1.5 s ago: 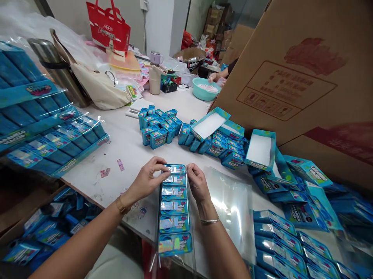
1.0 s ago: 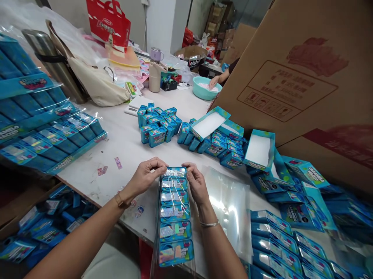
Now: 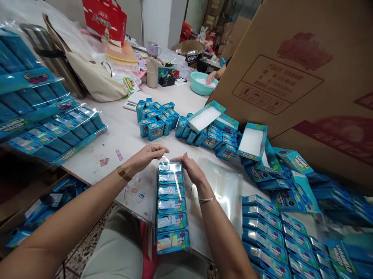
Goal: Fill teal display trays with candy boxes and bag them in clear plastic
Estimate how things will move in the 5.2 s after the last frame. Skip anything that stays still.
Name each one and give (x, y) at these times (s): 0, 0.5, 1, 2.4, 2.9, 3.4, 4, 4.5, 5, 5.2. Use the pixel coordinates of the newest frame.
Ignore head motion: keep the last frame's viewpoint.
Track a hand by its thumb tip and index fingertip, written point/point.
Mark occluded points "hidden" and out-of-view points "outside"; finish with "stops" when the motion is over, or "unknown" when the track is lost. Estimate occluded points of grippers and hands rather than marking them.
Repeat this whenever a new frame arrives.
bagged teal tray of candy boxes: (171, 206) (172, 203) (169, 204) (166, 207) (30, 130) (12, 114) hidden hidden hidden hidden
clear plastic bag: (221, 201) (221, 201) (221, 201) (221, 201) (221, 201) (221, 201) (221, 201) (225, 198) (221, 193) (220, 193)
left hand: (168, 151)/(169, 153) (143, 188)/(145, 175) (152, 212)/(157, 191) (151, 201)/(155, 179) outside/(40, 105) outside (135, 216)/(136, 190) (226, 240)/(237, 218) (221, 224)/(221, 223) (220, 223)/(219, 227)
right hand: (184, 153)/(176, 160) (206, 168)/(199, 165) (187, 203)/(177, 193) (183, 195)/(171, 185) (65, 116)/(76, 109) (55, 110)/(79, 111) (150, 216)/(144, 213) outside outside outside/(234, 264)

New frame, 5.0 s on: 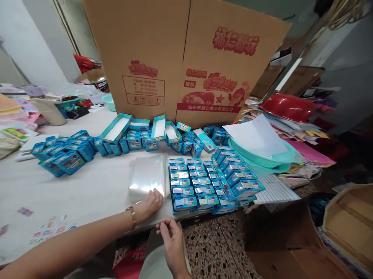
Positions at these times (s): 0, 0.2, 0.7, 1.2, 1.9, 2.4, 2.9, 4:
teal tray of candy boxes: (181, 186) (181, 186) (181, 186) (181, 186) (181, 186) (176, 185) hidden (165, 208)
clear plastic bag: (148, 177) (146, 177) (141, 176) (123, 198) (125, 187) (121, 190) (116, 195) outside
left hand: (155, 197)/(160, 197) (154, 197)/(158, 200) (147, 192)/(150, 195) (123, 183)/(116, 174) (104, 171)/(100, 167) unknown
right hand: (162, 221)/(158, 225) (161, 219)/(161, 214) (153, 185)/(153, 186) (143, 211)/(150, 197) (178, 223)/(184, 211) (162, 210)/(190, 203) unknown

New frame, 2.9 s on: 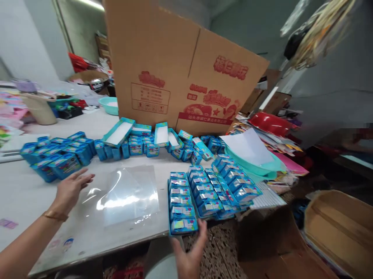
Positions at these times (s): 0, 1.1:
clear plastic bag: (122, 201) (146, 272)
left hand: (97, 174)/(90, 169) (125, 217)/(120, 215)

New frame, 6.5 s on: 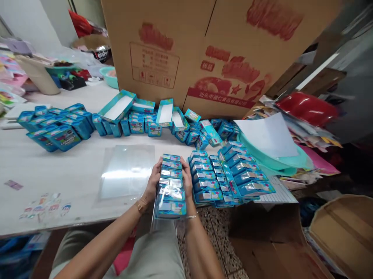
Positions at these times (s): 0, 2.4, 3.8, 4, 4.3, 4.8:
teal tray of candy boxes: (171, 187) outside hidden hidden hidden outside
teal tray of candy boxes: (204, 178) hidden (201, 177) (203, 176) (185, 177) (179, 184)
clear plastic bag: (170, 201) outside hidden hidden hidden outside

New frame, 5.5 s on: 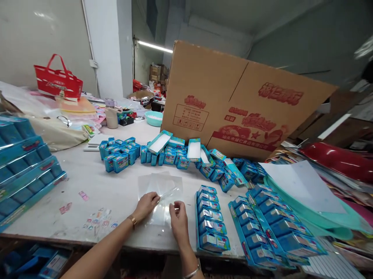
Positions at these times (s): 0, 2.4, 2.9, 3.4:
clear plastic bag: (163, 198) (178, 221) (202, 220) (189, 248)
left hand: (160, 196)/(158, 202) (203, 191)/(200, 184) (190, 192)/(191, 191) (176, 184)/(179, 190)
right hand: (172, 204)/(174, 203) (231, 264)/(216, 268) (226, 264)/(225, 260) unknown

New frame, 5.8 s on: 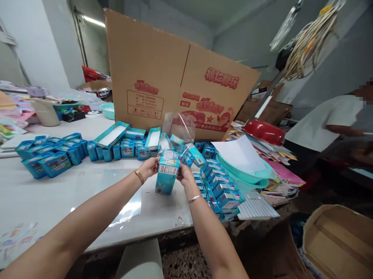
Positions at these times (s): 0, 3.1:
teal tray of candy boxes: (167, 170) (172, 198)
clear plastic bag: (174, 147) (172, 202)
right hand: (178, 160)/(178, 166) (177, 177)/(176, 176)

